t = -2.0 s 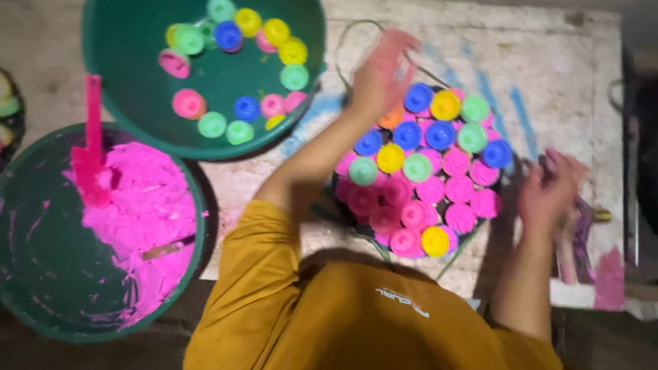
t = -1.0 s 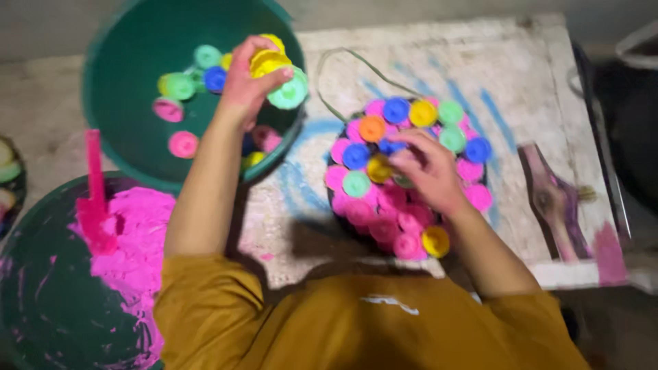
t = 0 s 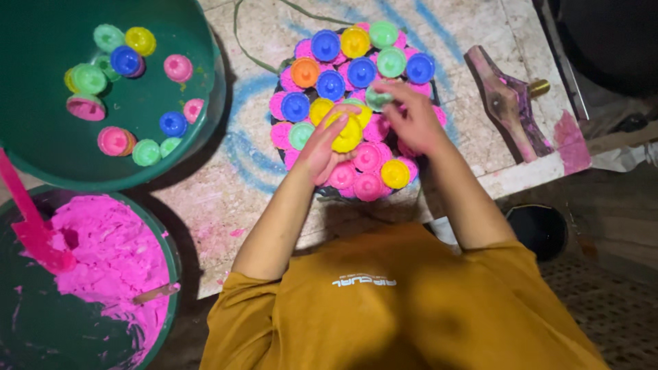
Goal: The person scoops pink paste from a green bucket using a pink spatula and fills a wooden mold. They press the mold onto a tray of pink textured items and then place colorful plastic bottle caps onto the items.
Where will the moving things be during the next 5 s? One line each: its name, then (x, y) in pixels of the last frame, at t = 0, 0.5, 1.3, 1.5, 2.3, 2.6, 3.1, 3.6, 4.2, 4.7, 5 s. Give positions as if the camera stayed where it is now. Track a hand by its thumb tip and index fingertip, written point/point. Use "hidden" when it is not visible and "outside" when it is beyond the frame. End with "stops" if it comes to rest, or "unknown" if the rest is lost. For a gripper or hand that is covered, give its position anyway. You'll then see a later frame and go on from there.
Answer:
mint green plastic cap: (378, 97) (388, 98) (388, 98) (388, 98) (379, 119) (376, 121) (385, 108) stops
yellow plastic cap: (344, 133) (399, 137) (392, 140) stops
yellow plastic cap: (356, 113) (369, 129) (420, 153) (418, 154) stops
blue plastic cap: (173, 123) (173, 123) (173, 123) (173, 123) hidden hidden (299, 115) (408, 102) (405, 110) (423, 99) (423, 99)
pink plastic cap: (178, 68) (178, 68) (178, 68) (178, 68) (178, 68) (178, 68) (178, 68) hidden hidden (356, 142) (445, 125)
left hand: (345, 118)/(354, 115) (367, 117)/(381, 113) (396, 170)/(400, 127) (389, 162)/(386, 116) (208, 147)/(191, 115) (211, 150)/(205, 129) (300, 128)/(292, 67) (179, 37)/(165, 11) (196, 88)/(192, 61) (361, 151)/(361, 115) (420, 174)/(412, 127)
right hand: (384, 113)/(375, 91) (406, 130)/(404, 122) (434, 150)/(432, 139) (430, 151)/(433, 132) (373, 126)/(374, 115) (369, 123)/(370, 108) (315, 141)/(316, 110) (418, 121)/(414, 117) (396, 125)/(391, 110) (368, 168)/(370, 152) (457, 140)/(451, 134)

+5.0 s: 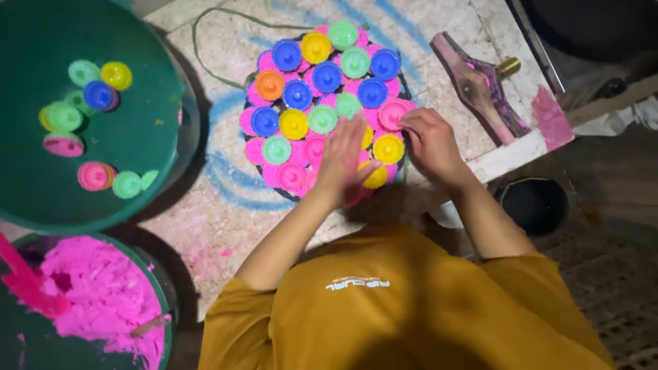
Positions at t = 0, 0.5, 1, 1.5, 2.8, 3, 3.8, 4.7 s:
wooden press mold with brass nozzle: (476, 87) (476, 87) (481, 68) (446, 91) outside outside outside outside
pink plastic spatula: (26, 280) (26, 280) (26, 280) (26, 280) (26, 280) (26, 280) (26, 280) (18, 257)
left hand: (379, 165)/(363, 120) (358, 105)/(345, 88) (340, 98)/(334, 92) (389, 165)/(379, 125) outside outside outside outside
right hand: (406, 127)/(400, 122) (472, 115)/(517, 63) (492, 113)/(509, 94) (476, 161)/(468, 153) outside outside (59, 350)/(5, 333) (36, 225)/(41, 227)

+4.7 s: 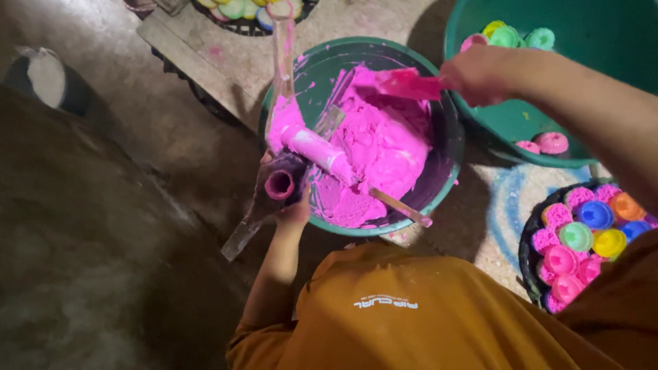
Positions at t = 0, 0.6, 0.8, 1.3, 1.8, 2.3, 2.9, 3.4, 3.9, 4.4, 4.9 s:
wooden press mold with brass nozzle: (282, 173) (286, 180) (281, 182) (280, 181) (277, 177) (284, 180) (286, 174) (275, 169) (270, 159) (268, 164) (269, 154)
pink plastic spatula: (422, 84) (416, 99) (455, 158) (428, 132) (433, 99) (385, 106) (403, 82) (372, 135) (402, 151) (401, 99) (430, 101)
wooden-handled spreading knife: (398, 207) (398, 207) (398, 207) (398, 207) (398, 207) (398, 207) (398, 207) (398, 207) (398, 207) (398, 207) (380, 169)
left hand: (310, 180)/(290, 160) (310, 190)/(303, 177) (308, 189)/(303, 176) (303, 183)/(302, 172) (305, 183)/(302, 172) (310, 183)/(310, 174) (311, 178)/(306, 168) (303, 176)/(300, 164) (299, 169)/(281, 151) (293, 161)/(271, 142) (293, 161)/(267, 140)
right hand: (471, 97)/(459, 95) (439, 123)/(417, 98) (462, 167)/(454, 153) (427, 127)/(423, 137) (451, 123)/(440, 108) (406, 140)/(401, 120) (425, 99)/(423, 95) (403, 164)/(382, 139) (429, 179)/(404, 151) (418, 94)/(421, 92) (401, 173)/(406, 171)

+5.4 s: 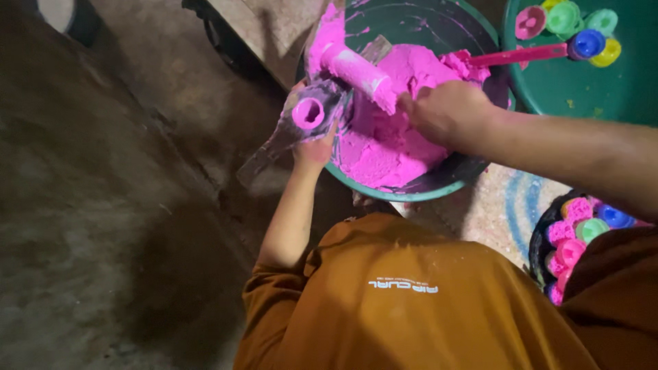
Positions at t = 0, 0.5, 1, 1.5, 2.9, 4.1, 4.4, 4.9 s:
wooden press mold with brass nozzle: (311, 105) (320, 96) (376, 143) (368, 128) (389, 133) (369, 102) (362, 73) (369, 91)
wooden-handled spreading knife: (403, 108) (433, 169) (499, 160) (468, 150) (418, 148) (391, 78) (405, 141) (427, 122)
left hand: (337, 115)/(313, 85) (346, 104)/(326, 73) (405, 132)/(407, 90) (384, 151)/(384, 131) (392, 135)/(392, 97) (389, 107)/(365, 63) (380, 76)/(345, 7) (399, 88)/(352, 16)
right hand: (426, 117)/(415, 103) (459, 183)/(433, 164) (522, 168)/(499, 159) (523, 177)/(507, 150) (465, 166)/(469, 152) (436, 150)/(430, 103) (454, 170)/(444, 141) (459, 163)/(453, 137)

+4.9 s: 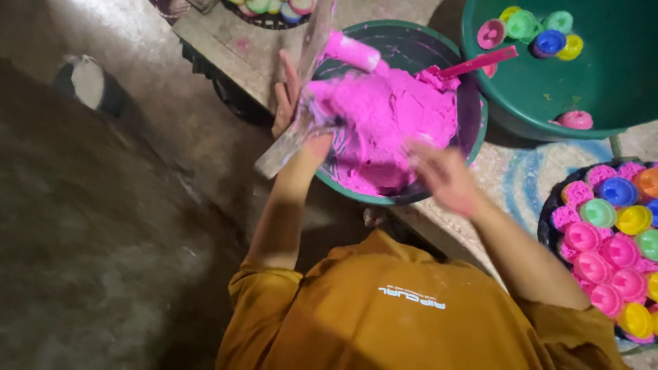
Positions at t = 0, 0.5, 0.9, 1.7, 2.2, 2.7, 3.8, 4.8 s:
wooden press mold with brass nozzle: (314, 108) (300, 87) (279, 98) (616, 344) outside outside outside outside
wooden-handled spreading knife: (386, 128) (387, 121) (416, 107) (372, 150) stops
left hand: (341, 102)/(282, 49) (326, 98)/(291, 66) (308, 118)/(318, 109) (566, 334)/(576, 302) outside outside (651, 233)/outside (657, 214)/outside
right hand: (413, 158)/(403, 137) (400, 161)/(390, 136) (438, 135)/(437, 109) outside outside outside outside outside

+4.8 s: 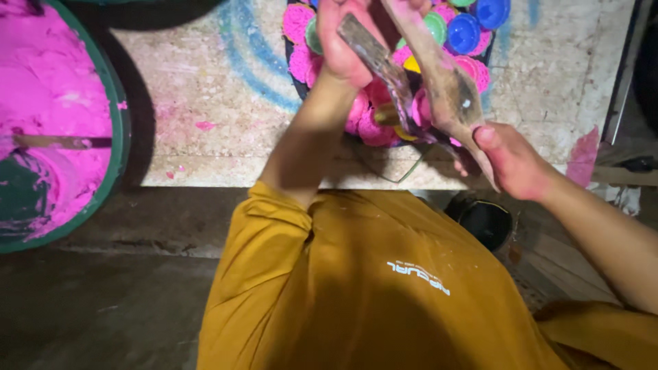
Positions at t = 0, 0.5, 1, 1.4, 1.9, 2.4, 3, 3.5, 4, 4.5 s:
wooden press mold with brass nozzle: (432, 92) (464, 94) (475, 105) (483, 101) (461, 89) (460, 81) (460, 83) (467, 86) (527, 83) (544, 114)
left hand: outside (354, 139)/(375, 103) (385, 102)/(388, 53) outside/(412, 5) outside/(390, 8) outside/(395, 5) outside/(394, 2) (400, 36)/(420, 60) (401, 141)/(424, 80) (399, 149)/(419, 73)
right hand: (486, 132)/(459, 154) (510, 141)/(466, 145) (518, 152)/(466, 163) (538, 107)/(504, 153) (500, 108)/(492, 133) (504, 98)/(504, 131) (504, 98)/(502, 133) (508, 111)/(502, 134) (567, 134)/(517, 123) (578, 177)/(517, 150)

